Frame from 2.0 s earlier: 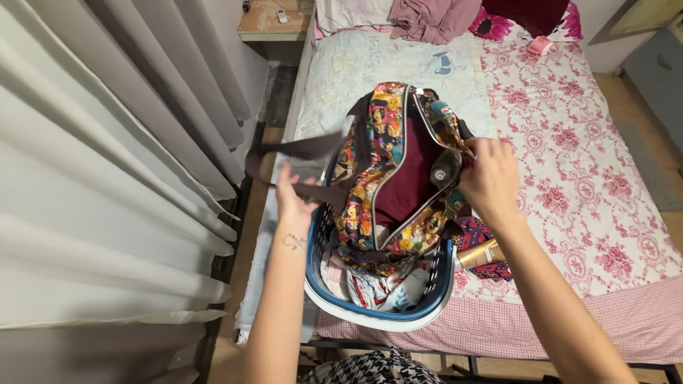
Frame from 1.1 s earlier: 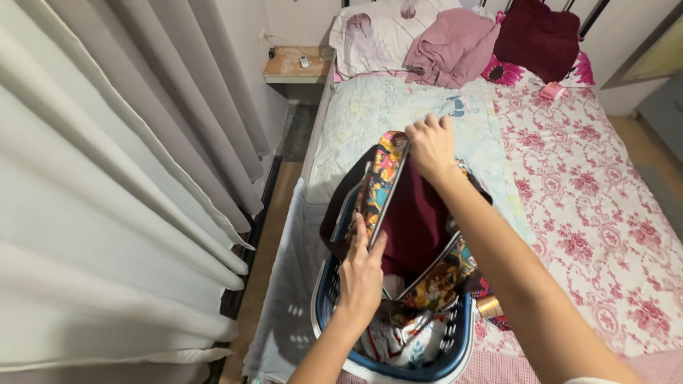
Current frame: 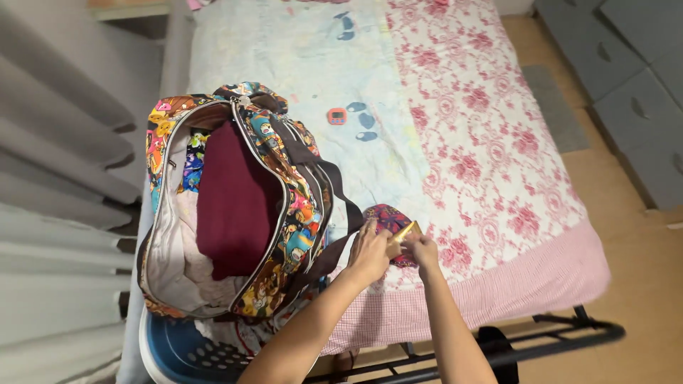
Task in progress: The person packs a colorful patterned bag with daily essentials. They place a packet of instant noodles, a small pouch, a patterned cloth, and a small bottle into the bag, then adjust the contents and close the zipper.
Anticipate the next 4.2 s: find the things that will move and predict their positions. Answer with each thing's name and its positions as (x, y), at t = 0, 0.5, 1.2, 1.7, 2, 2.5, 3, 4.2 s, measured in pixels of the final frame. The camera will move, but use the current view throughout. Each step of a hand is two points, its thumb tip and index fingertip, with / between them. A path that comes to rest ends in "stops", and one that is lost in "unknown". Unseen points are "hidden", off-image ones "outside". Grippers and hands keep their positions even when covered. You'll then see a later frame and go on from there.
colorful patterned bag: (235, 203) (235, 203) (235, 203) (235, 203) (235, 203) (235, 203) (257, 213) (263, 187)
gold lotion tube: (403, 237) (400, 246) (411, 250) (337, 262) (283, 270) (270, 260) (217, 242) (257, 274)
left hand: (383, 253)/(388, 234) (377, 256)/(382, 238) (398, 286)/(388, 236) (317, 342)/(334, 288) (234, 382)/(267, 324) (164, 297)/(161, 264) (145, 306)/(133, 243) (213, 245)/(217, 231)
right hand: (406, 241)/(405, 237) (402, 247)/(424, 219) (423, 236)/(417, 231) (383, 288)/(377, 222) (258, 276)/(270, 231) (238, 248)/(251, 225) (171, 270)/(194, 242) (227, 286)/(233, 258)

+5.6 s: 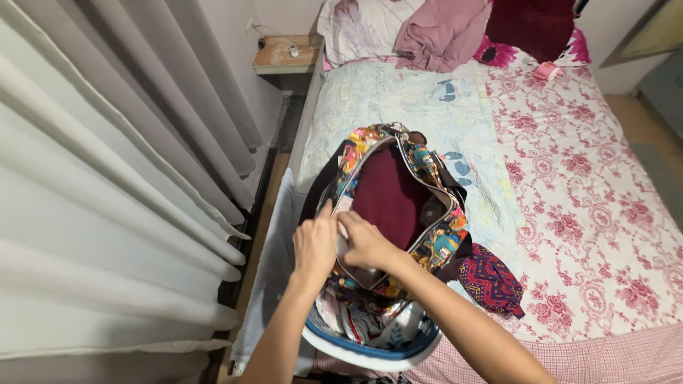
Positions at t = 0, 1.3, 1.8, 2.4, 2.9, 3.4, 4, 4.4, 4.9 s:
colorful patterned bag: (390, 205) (396, 207) (381, 213) (390, 215) (391, 214) (385, 214) (383, 225) (383, 225) (384, 218)
gold lotion tube: hidden hidden hidden hidden hidden hidden (406, 176) (409, 141) (391, 175)
left hand: (332, 213)/(327, 202) (330, 213)/(331, 203) (344, 219)/(337, 208) (365, 163)/(358, 175) (354, 160)/(348, 173) (356, 154)/(346, 175) (408, 179)/(390, 153) (399, 162)/(381, 140) (357, 188)/(359, 146)
right hand: (344, 253)/(334, 216) (334, 245)/(331, 226) (398, 186)/(403, 162) (435, 134)/(444, 145) (439, 154)/(445, 150) (390, 159)/(388, 154) (439, 156)/(444, 135) (462, 196)/(485, 152) (413, 195)/(406, 166)

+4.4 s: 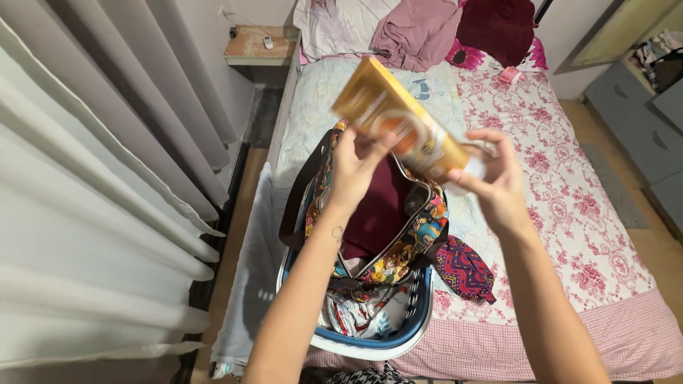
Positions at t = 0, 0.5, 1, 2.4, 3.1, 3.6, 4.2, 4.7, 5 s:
colorful patterned bag: (376, 208) (372, 203) (370, 190) (375, 195) (368, 205) (368, 203) (368, 193) stops
gold lotion tube: (403, 123) (384, 157) (362, 142) hidden hidden (361, 143) hidden hidden hidden
left hand: (393, 144)/(373, 123) (345, 175)/(347, 133) (347, 174)/(353, 132) (354, 176)/(362, 147) (373, 154)/(360, 137) (349, 184)/(354, 145) (352, 182)/(357, 144) (355, 182)/(357, 147) (388, 198)/(399, 173)
right hand: (452, 175)/(471, 135) (403, 177)/(398, 149) (358, 146)/(364, 132) (394, 142)/(394, 146) (423, 163)/(426, 142) (392, 161)/(388, 148) (380, 147)/(381, 136) (396, 149)/(383, 131) (421, 148)/(423, 135)

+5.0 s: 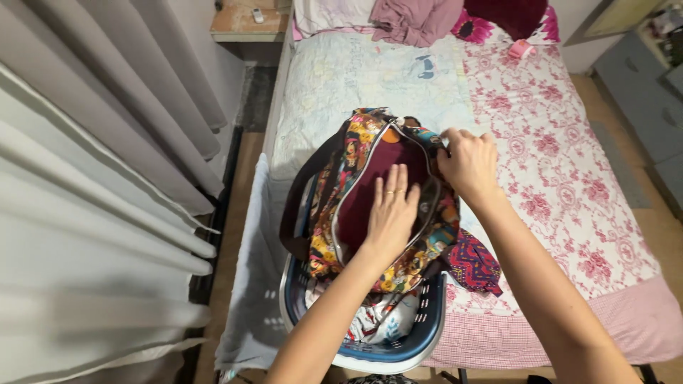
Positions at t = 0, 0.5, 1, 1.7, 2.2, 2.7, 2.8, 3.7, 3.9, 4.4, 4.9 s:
colorful patterned bag: (384, 201) (385, 199) (382, 204) (389, 204) (391, 213) (392, 229) (391, 231) (405, 351) (403, 332) (399, 271) (420, 305)
white printed shorts with red ribbon: (368, 317) (368, 317) (368, 317) (368, 317) (368, 317) (368, 317) (368, 317) (359, 318) (363, 326) (397, 325) (399, 333)
left hand: (403, 206)/(416, 179) (399, 224)/(409, 179) (400, 224)/(397, 171) (385, 291)/(376, 275) (384, 320)/(385, 313) (359, 228)/(354, 182) (363, 216)/(354, 180) (330, 270)/(339, 261) (365, 285)/(378, 279) (367, 279)/(369, 266) (376, 299)/(371, 286)
right hand: (441, 150)/(444, 135) (435, 155)/(446, 143) (438, 126)/(446, 105) (353, 218)/(368, 158) (355, 213)/(362, 159) (374, 249)/(369, 212) (382, 262)/(368, 223) (362, 309)/(357, 309) (362, 317)/(358, 311) (427, 296)/(410, 288) (432, 283)/(421, 293)

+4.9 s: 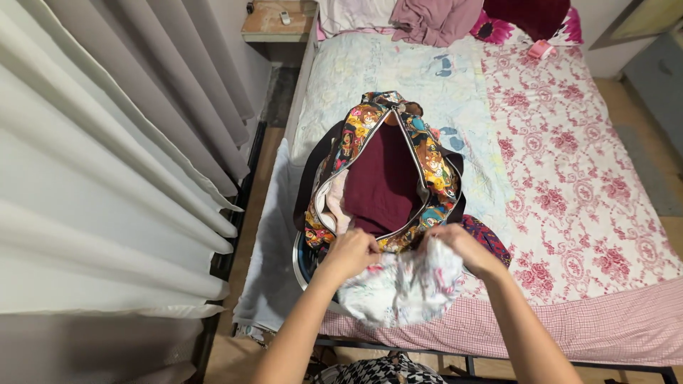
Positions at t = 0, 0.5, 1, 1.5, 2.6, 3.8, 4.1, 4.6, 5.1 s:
white printed shorts with red ribbon: (400, 286) (411, 294) (433, 224) (432, 228) (420, 208) (389, 215) (392, 222) (408, 217) (416, 216)
left hand: (381, 258)/(377, 248) (396, 233)/(387, 248) (445, 204)/(446, 188) (422, 211)/(432, 206) (399, 154)/(408, 153) (372, 165)/(372, 174) (360, 191)/(367, 183) (372, 202)/(377, 189) (351, 197)/(355, 164)
right hand: (433, 244)/(422, 254) (429, 241)/(421, 243) (467, 172)/(470, 163) (472, 182)/(456, 182) (420, 239)/(436, 190) (475, 210)/(463, 203) (505, 193)/(485, 187) (533, 183)/(507, 171) (559, 177)/(536, 173)

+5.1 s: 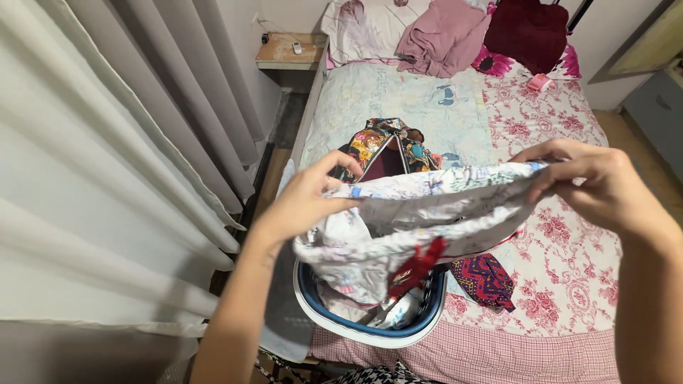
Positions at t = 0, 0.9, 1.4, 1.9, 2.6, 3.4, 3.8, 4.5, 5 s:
white printed shorts with red ribbon: (411, 226) (406, 232) (438, 230) (440, 218) (419, 222) (395, 219) (387, 222) stops
left hand: (350, 208)/(354, 177) (289, 215)/(314, 220) (317, 227)/(302, 215) (319, 208)/(311, 197) (342, 180)/(336, 176) (314, 167)/(314, 154) (391, 162)/(391, 153) (442, 179)/(432, 172) (437, 174)/(426, 170)
right hand: (544, 192)/(521, 187) (565, 179)/(537, 179) (575, 195)/(574, 186) (587, 186)/(592, 171) (515, 168)/(518, 156) (479, 165)/(482, 145) (446, 179)/(454, 173) (405, 209)/(407, 211) (382, 254)/(384, 253)

